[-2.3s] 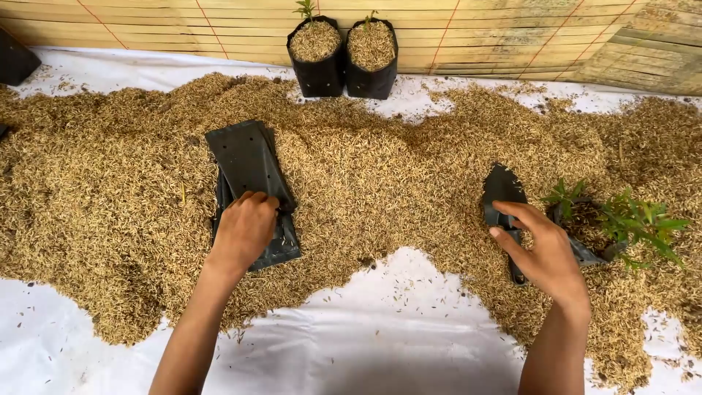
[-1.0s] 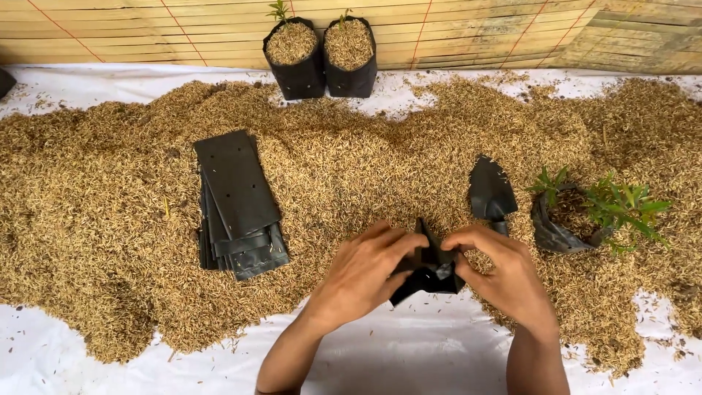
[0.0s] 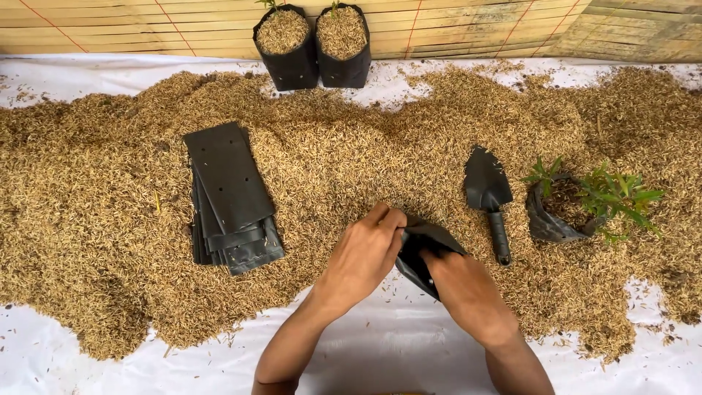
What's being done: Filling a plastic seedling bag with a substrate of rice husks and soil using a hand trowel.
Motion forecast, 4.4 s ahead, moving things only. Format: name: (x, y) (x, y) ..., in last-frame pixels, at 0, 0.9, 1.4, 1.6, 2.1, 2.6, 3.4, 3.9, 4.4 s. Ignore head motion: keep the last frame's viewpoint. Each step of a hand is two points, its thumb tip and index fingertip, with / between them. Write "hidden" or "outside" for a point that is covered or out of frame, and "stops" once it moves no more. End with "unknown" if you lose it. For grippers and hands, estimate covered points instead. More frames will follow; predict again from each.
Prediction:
black plastic seedling bag: (422, 255) (426, 268) (403, 282) (405, 280) (407, 267) (402, 273) (405, 266) (401, 270) (397, 264)
black hand trowel: (490, 200) (490, 200) (490, 200) (490, 195) (513, 166) (515, 60) (452, 98) (495, 65) (391, 101)
left hand: (391, 233)/(396, 230) (385, 251)/(405, 232) (379, 233)/(381, 233) (377, 232)/(376, 227) (376, 229)/(383, 219) (373, 232)/(379, 226) (373, 231)/(379, 224) (361, 237)/(379, 245) (365, 234)/(384, 237)
right hand: (437, 275)/(429, 262) (412, 264)/(410, 271) (447, 246)/(443, 237) (484, 224)/(510, 210) (540, 192)/(553, 167) (544, 82)/(547, 57) (475, 107)/(473, 94) (523, 70)/(527, 69) (410, 107)/(403, 106)

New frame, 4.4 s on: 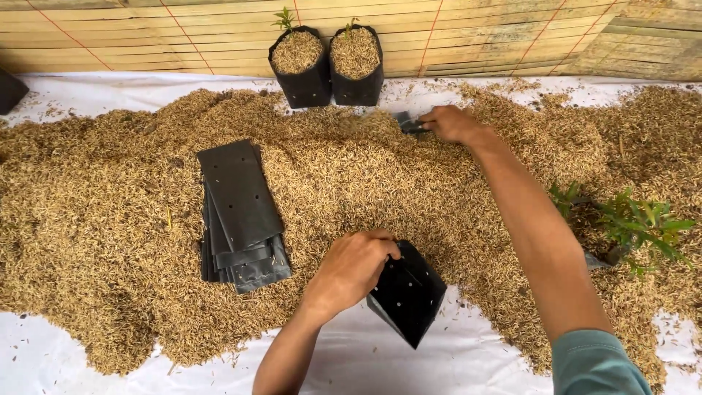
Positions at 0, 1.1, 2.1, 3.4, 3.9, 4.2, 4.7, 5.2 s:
black plastic seedling bag: (407, 292) (423, 279) (430, 279) (431, 278) (429, 284) (430, 282) stops
black hand trowel: (406, 123) (488, 178) (542, 178) (510, 164) (496, 236) (482, 260) (578, 214) (518, 206)
left hand: (375, 259)/(395, 262) (391, 249)/(398, 238) (387, 256)/(399, 250) (390, 260)/(405, 246) (391, 262)/(408, 243) (394, 265)/(402, 239) stops
right hand: (426, 128)/(419, 126) (513, 173)/(517, 172) (583, 167)/(594, 166) (532, 161)/(542, 157) (529, 226)/(527, 215) (493, 249)/(524, 241) (600, 214)/(635, 246) (551, 210)/(561, 228)

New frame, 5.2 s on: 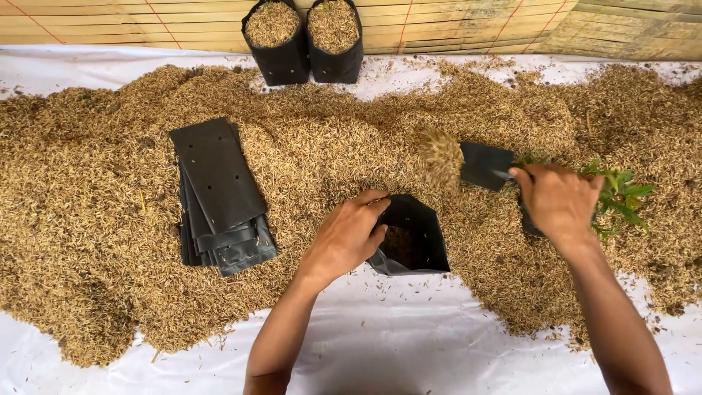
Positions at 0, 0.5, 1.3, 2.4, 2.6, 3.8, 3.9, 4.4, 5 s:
black plastic seedling bag: (409, 236) (409, 235) (408, 241) (405, 248) (404, 249) (411, 261) (415, 260) (413, 262) (416, 255)
black hand trowel: (488, 167) (451, 152) (490, 190) (511, 235) (477, 232) (450, 252) (455, 255) (445, 265) (468, 245)
left hand: (373, 226)/(379, 203) (379, 231)/(386, 203) (375, 235)/(390, 200) (368, 248)/(393, 199) (363, 251)/(393, 200) (376, 240)/(381, 229) (372, 236)/(379, 226) (394, 255)/(401, 217) (371, 249)/(382, 235)
right hand: (518, 169)/(527, 186) (471, 152)/(477, 152) (516, 186)/(517, 174) (471, 235)/(470, 230) (455, 230)/(452, 229) (445, 262)/(444, 259) (454, 260)/(448, 254) (449, 268)/(434, 251) (460, 248)/(454, 239)

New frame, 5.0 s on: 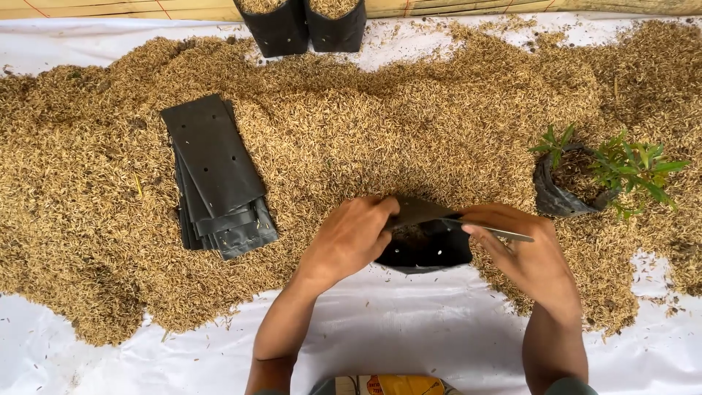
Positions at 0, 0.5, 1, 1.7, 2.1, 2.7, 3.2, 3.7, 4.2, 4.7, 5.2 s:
black plastic seedling bag: (423, 237) (428, 238) (426, 248) (413, 239) (416, 235) (412, 241) (426, 251) stops
black hand trowel: (480, 227) (487, 253) (488, 251) (436, 242) (445, 240) (449, 247) (453, 242) (452, 238) (452, 242) (454, 242) (445, 250)
left hand: (375, 231)/(387, 216) (393, 218)/(407, 206) (394, 228)/(413, 206) (375, 214)/(378, 207) (397, 208)/(405, 197) (395, 208)/(404, 198) (391, 215)/(406, 205) (392, 221)/(404, 208) (386, 214)/(406, 203) stops
right hand: (471, 230)/(464, 221) (483, 259)/(466, 243) (481, 253)/(471, 225) (437, 240)/(425, 233) (447, 238)/(437, 231) (446, 251)/(437, 243) (465, 243)/(450, 238) (460, 237)/(448, 227) (456, 241)/(445, 233) (460, 244)/(448, 233) (454, 254)/(439, 241)

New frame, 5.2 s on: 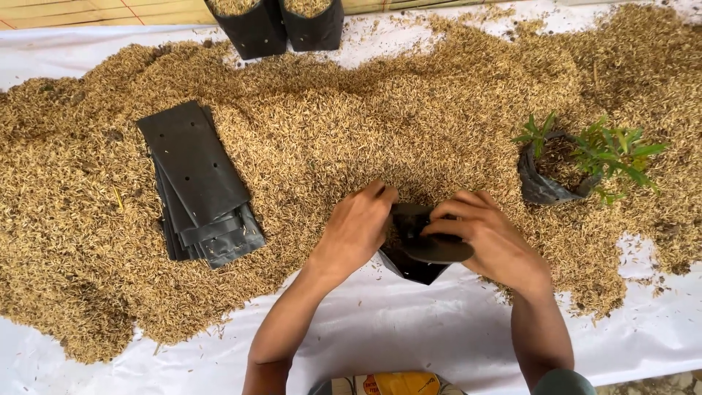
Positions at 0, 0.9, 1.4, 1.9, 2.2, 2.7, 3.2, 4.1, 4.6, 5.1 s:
black plastic seedling bag: (415, 246) (425, 241) (421, 231) (425, 235) (427, 230) (426, 230) (426, 233) (410, 248) (408, 245) (406, 243)
black hand trowel: (431, 244) (560, 220) (497, 201) (470, 188) (496, 193) (517, 212) (470, 221) (342, 153) (469, 112) (531, 25)
left hand: (370, 210)/(391, 199) (384, 213)/(384, 209) (375, 256)/(378, 261) (376, 256)/(383, 259) (375, 255)/(381, 259) (376, 251)/(387, 253) (375, 254)/(380, 260) (372, 264)/(372, 273) (368, 257)/(370, 264) (365, 257)/(367, 265)
right hand: (441, 248)/(425, 236) (589, 245)/(593, 225) (514, 218)/(512, 200) (475, 198)/(480, 195) (514, 207)/(519, 191) (556, 223)/(547, 205) (501, 219)/(509, 206) (361, 176)/(364, 188) (475, 137)/(457, 130) (562, 59)/(565, 52)

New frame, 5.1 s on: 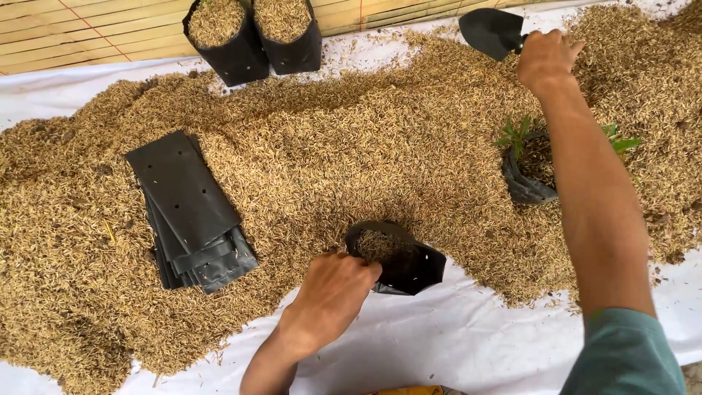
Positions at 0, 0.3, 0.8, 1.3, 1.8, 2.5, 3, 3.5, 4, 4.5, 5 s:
black plastic seedling bag: (395, 258) (396, 251) (395, 254) (398, 256) (398, 255) (398, 254) (399, 253) (399, 251) (405, 246) (417, 242) (410, 250)
black hand trowel: (505, 37) (499, 28) (440, 58) (476, 32) (449, 33) (405, 52) (435, 10) (360, 78) (421, 70) (480, 164) (472, 202)
left hand: (355, 274)/(358, 282) (350, 272)/(355, 280) (351, 273)/(357, 277) (354, 273)/(359, 279) (357, 275)/(360, 280) (357, 274)/(357, 280) (359, 274)/(361, 276) (361, 271)/(365, 275) (359, 269)/(366, 273) (370, 262)/(368, 271) (375, 276)/(372, 281)
right hand: (537, 67)/(540, 60) (510, 56)/(519, 52) (471, 64)/(451, 60) (527, 28)/(529, 32) (481, 48)/(477, 45) (439, 49)/(425, 47) (464, 18)/(461, 10) (387, 81)/(380, 77) (437, 68)/(448, 62) (512, 156)/(512, 150) (481, 178)/(500, 169)

